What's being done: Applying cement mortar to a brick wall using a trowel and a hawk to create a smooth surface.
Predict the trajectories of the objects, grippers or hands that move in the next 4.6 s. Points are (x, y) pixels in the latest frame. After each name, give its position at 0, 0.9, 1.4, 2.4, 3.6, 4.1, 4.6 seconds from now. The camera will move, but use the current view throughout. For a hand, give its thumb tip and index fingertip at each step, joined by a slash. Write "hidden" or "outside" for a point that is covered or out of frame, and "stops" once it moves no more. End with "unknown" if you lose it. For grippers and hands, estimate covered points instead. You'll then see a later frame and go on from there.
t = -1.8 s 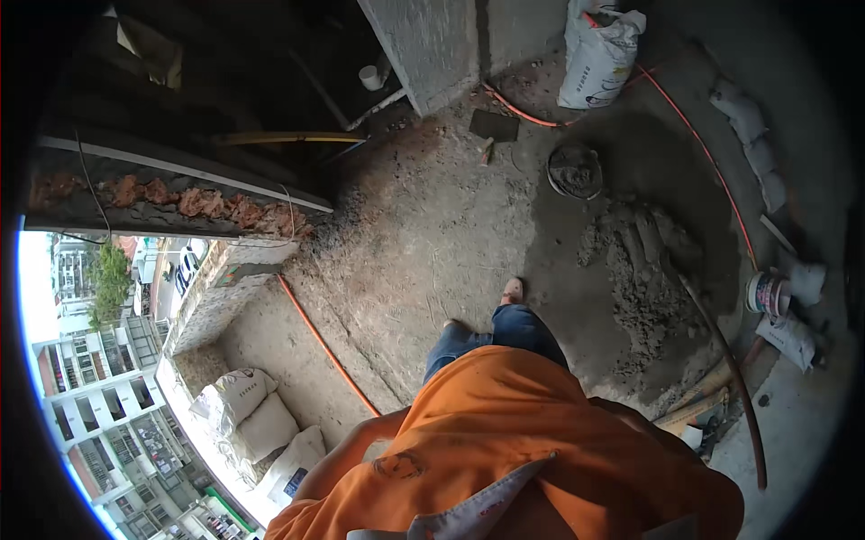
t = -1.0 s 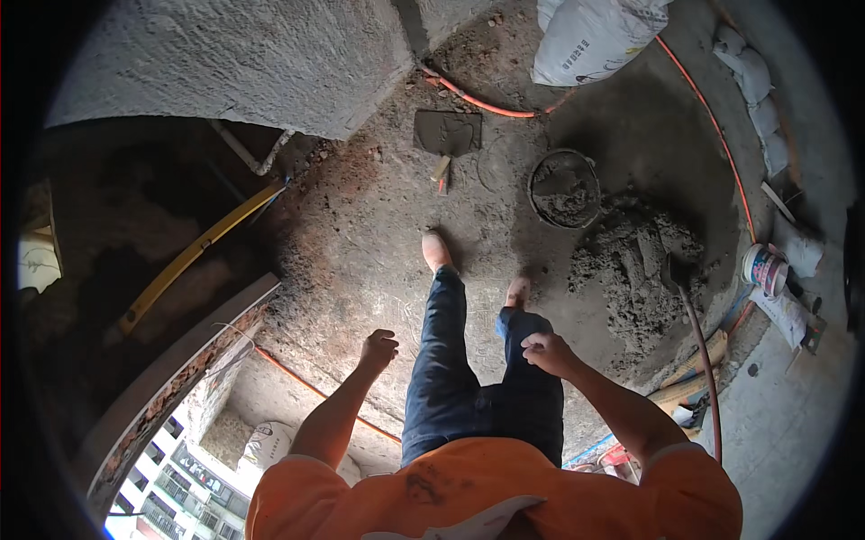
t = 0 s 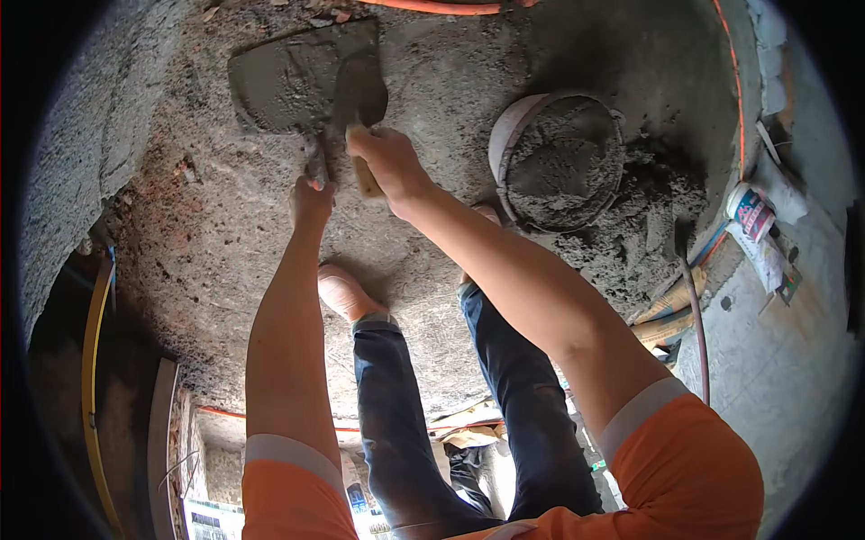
pointed trowel with wooden handle: (359, 119) (633, 210) (612, 157) (240, 372) (471, 507) (364, 508) (249, 388)
rectangular mortar hawk: (304, 81) outside (319, 491) (329, 472) (379, 509) (295, 510) (246, 447)
bucket of mortar: (558, 162) (543, 154) (576, 136) (253, 382) stops
left hand: (330, 184)/(313, 179) (381, 487)/(382, 488) (417, 461)/(411, 467) (396, 478)/(397, 476) (433, 521)/(433, 510) (347, 507)/(348, 505) (275, 417)/(280, 418)
right hand: (349, 151)/(352, 155) (617, 205)/(617, 210) (615, 168)/(615, 169) (260, 410)/(259, 404) (481, 533)/(484, 526) (367, 527)/(367, 519) (249, 415)/(254, 408)

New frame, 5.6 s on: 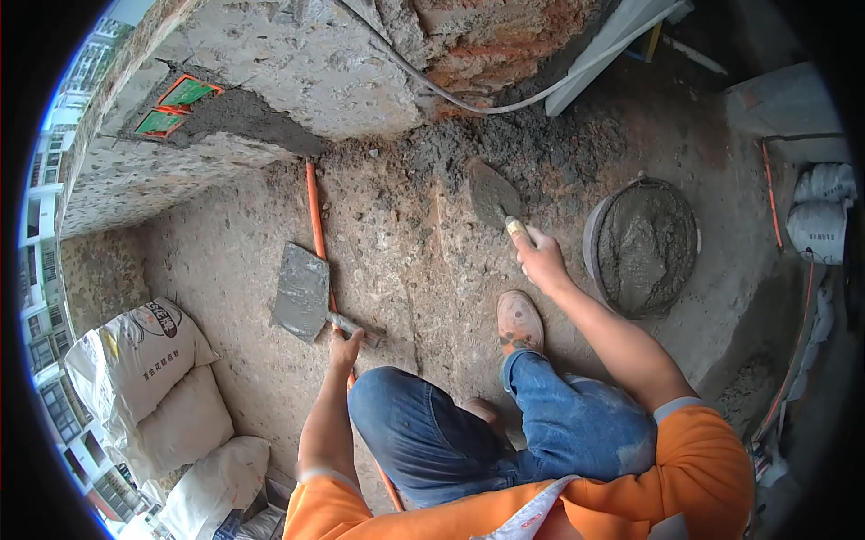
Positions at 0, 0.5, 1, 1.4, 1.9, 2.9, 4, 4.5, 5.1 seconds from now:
pointed trowel with wooden handle: (506, 215) (475, 203) (541, 258) (530, 233) (531, 252) (699, 302) (709, 293) (635, 359) (739, 301)
bucket of mortar: (642, 247) (642, 247) (642, 247) (642, 247) (642, 247) (639, 247) (660, 256) (633, 282) (651, 292)
left hand: (360, 331)/(343, 330) (363, 335)/(344, 327) (365, 334)/(343, 327) (362, 337)/(342, 326) (363, 342)/(342, 326) (356, 339)/(354, 335) (354, 341)/(356, 338) (342, 342)/(342, 340) (353, 337)/(346, 340)
right hand: (516, 241)/(514, 247) (478, 219)/(483, 214) (552, 261)/(546, 263) (543, 252)/(537, 261) (539, 264)/(536, 276) (691, 290)/(682, 294) (703, 282)/(698, 281) (647, 345)/(636, 344) (715, 327)/(720, 330)

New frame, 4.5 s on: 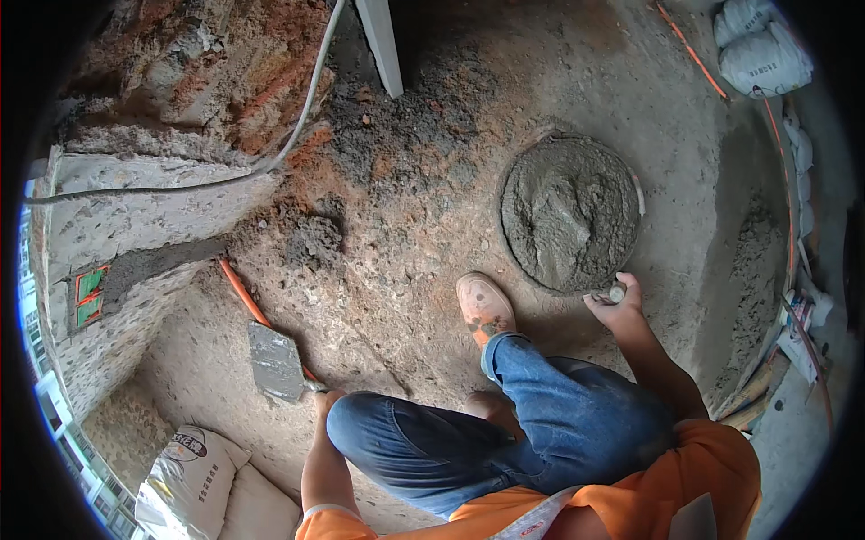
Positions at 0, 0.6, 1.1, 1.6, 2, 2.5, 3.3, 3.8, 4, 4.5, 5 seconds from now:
pointed trowel with wooden handle: (615, 288) (702, 177) (351, 197) (337, 267) (331, 257) (292, 211) (312, 188) (293, 205) (316, 194) (327, 189) (324, 199)
rectangular mortar hawk: (276, 362) (281, 353) (282, 347) (283, 353) (285, 347) (284, 354) (292, 353) (288, 356) (291, 352) (287, 353) (285, 357)
left hand: (335, 393)/(336, 391) (343, 384)/(342, 388) (343, 378)/(343, 380) (343, 384)/(342, 384) (345, 381)/(339, 382) (346, 388)/(327, 375) (356, 389)/(342, 387) (352, 385)/(344, 382) stops
right hand: (620, 268)/(609, 271) (688, 216)/(695, 216) (392, 212)/(375, 191) (375, 268)/(359, 251) (305, 268)/(304, 261) (266, 256)/(261, 254) (278, 218)/(272, 216) (275, 248)/(269, 250) (290, 235)/(284, 236) (300, 216)/(294, 217) (329, 242)/(321, 243)

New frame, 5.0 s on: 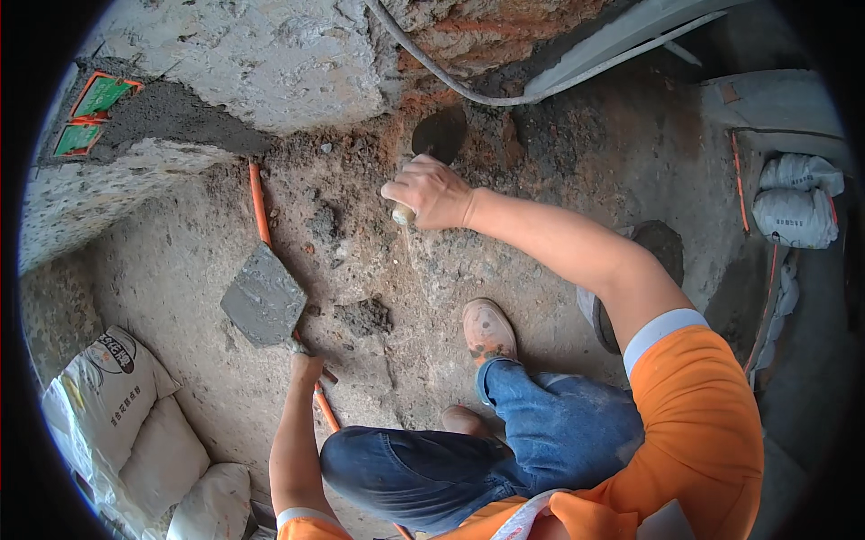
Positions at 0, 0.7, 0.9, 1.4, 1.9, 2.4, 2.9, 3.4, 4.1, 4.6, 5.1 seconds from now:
pointed trowel with wooden handle: (428, 157) (462, 186) (502, 160) (420, 153) (452, 148) (417, 151) (416, 153) (433, 148) (445, 144) (461, 126) (487, 131)
right hand: (408, 202)/(403, 198) (454, 235)/(450, 233) (470, 208)/(468, 205) (396, 201)/(396, 193) (417, 186)/(416, 177) (396, 216)/(401, 206) (416, 189)/(419, 179) (414, 215)/(415, 203) (423, 208)/(431, 194) (437, 184)/(451, 171) (458, 186)/(466, 175)

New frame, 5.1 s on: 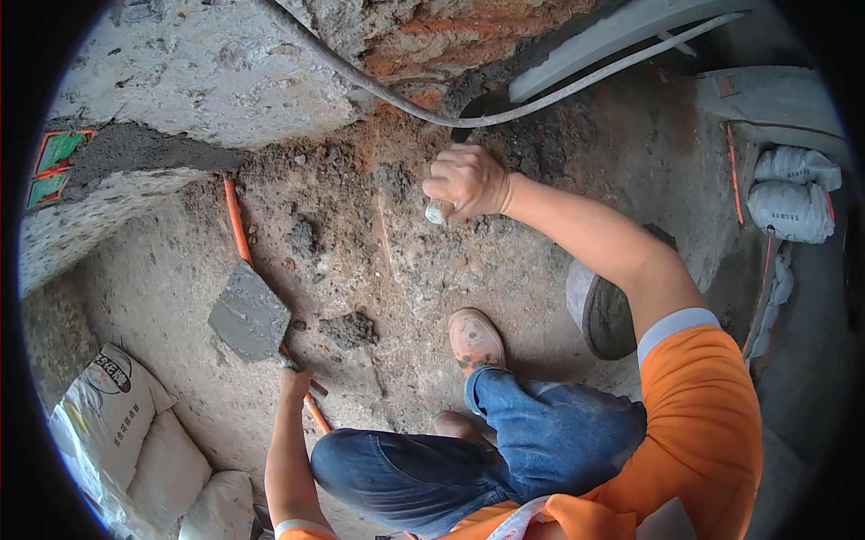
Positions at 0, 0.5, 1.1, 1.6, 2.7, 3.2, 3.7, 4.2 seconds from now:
pointed trowel with wooden handle: (462, 139) (488, 168) (406, 199) (494, 155) (509, 169) (530, 194) (406, 241) (420, 203)
right hand: (433, 201)/(441, 188) (449, 217)/(459, 210) (421, 256)/(421, 244) (468, 215)/(463, 207) (486, 227)/(481, 218) (506, 238)/(496, 234) (409, 302)/(411, 302) (416, 254)/(418, 261)

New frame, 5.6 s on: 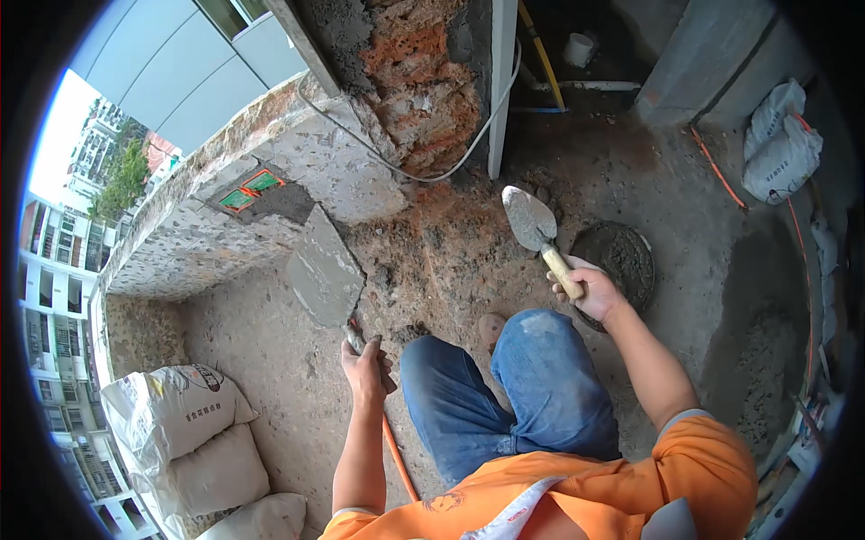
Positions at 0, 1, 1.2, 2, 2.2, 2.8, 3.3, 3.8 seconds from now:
pointed trowel with wooden handle: (543, 240) (641, 286) (648, 303) (658, 274) (604, 171) (466, 143) (485, 160) (486, 154)
rectangular mortar hawk: (324, 269) (356, 329) (366, 327) (384, 314) (379, 314) (369, 341) (373, 337) (379, 331)
left hand: (378, 341)/(367, 339) (394, 334)/(395, 337) (403, 325)/(404, 328) (425, 321)/(427, 317) (424, 320)/(428, 317) (414, 341)/(420, 336) (409, 334)/(411, 338) (413, 333)/(415, 338)
right hand: (570, 269)/(556, 265) (643, 325)/(645, 309) (662, 330)/(663, 312) (661, 306)/(662, 282) (630, 223)/(620, 205) (476, 145)/(482, 155) (497, 171)/(504, 179) (490, 173)/(493, 170)

